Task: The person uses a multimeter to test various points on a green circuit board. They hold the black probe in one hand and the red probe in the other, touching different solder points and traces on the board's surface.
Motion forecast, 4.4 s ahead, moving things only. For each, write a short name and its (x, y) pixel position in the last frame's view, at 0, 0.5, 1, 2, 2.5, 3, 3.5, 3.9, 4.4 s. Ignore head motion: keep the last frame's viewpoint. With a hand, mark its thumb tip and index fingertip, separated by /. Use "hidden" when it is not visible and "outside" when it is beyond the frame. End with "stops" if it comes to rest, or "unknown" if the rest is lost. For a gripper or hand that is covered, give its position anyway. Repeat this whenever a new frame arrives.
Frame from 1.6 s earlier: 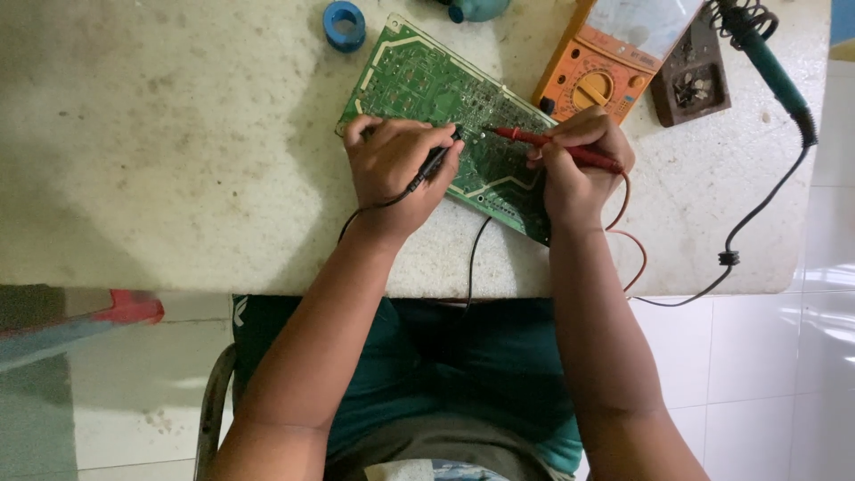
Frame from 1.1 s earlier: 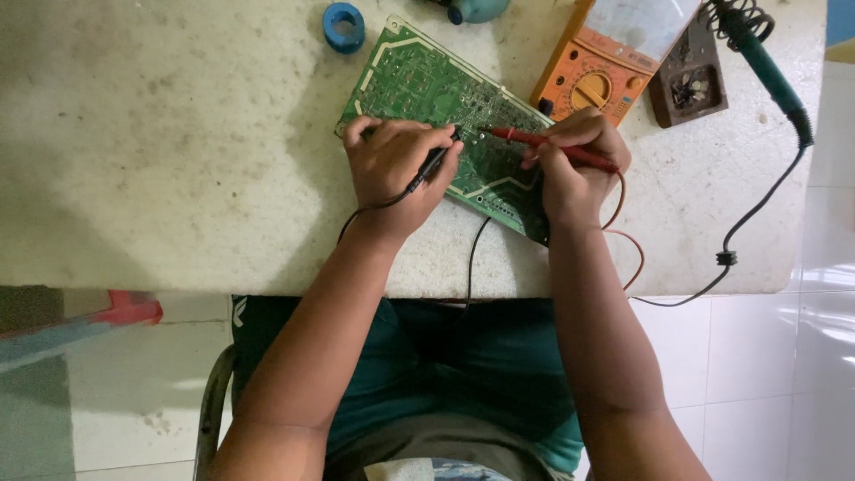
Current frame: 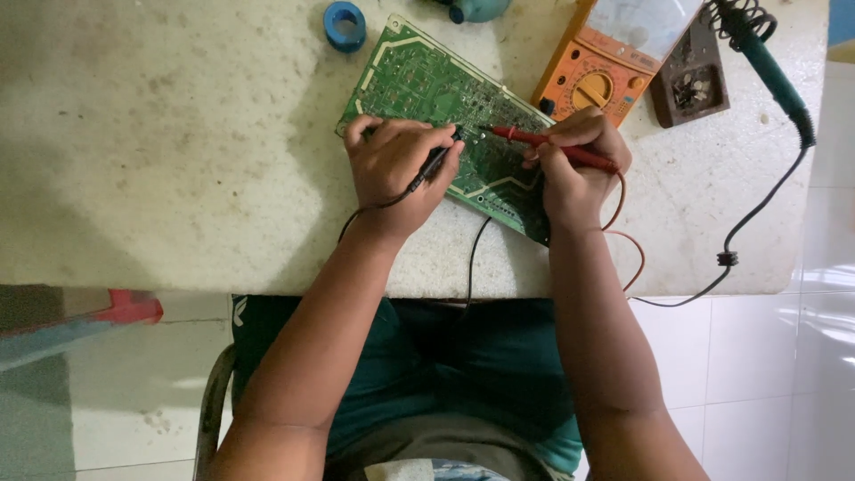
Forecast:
right hand: (538, 141)/(556, 146) (534, 141)/(555, 145) (537, 141)/(557, 145) (538, 140)/(556, 145) (537, 140)/(556, 144) (536, 142)/(556, 145) (556, 140)/(571, 151) stops

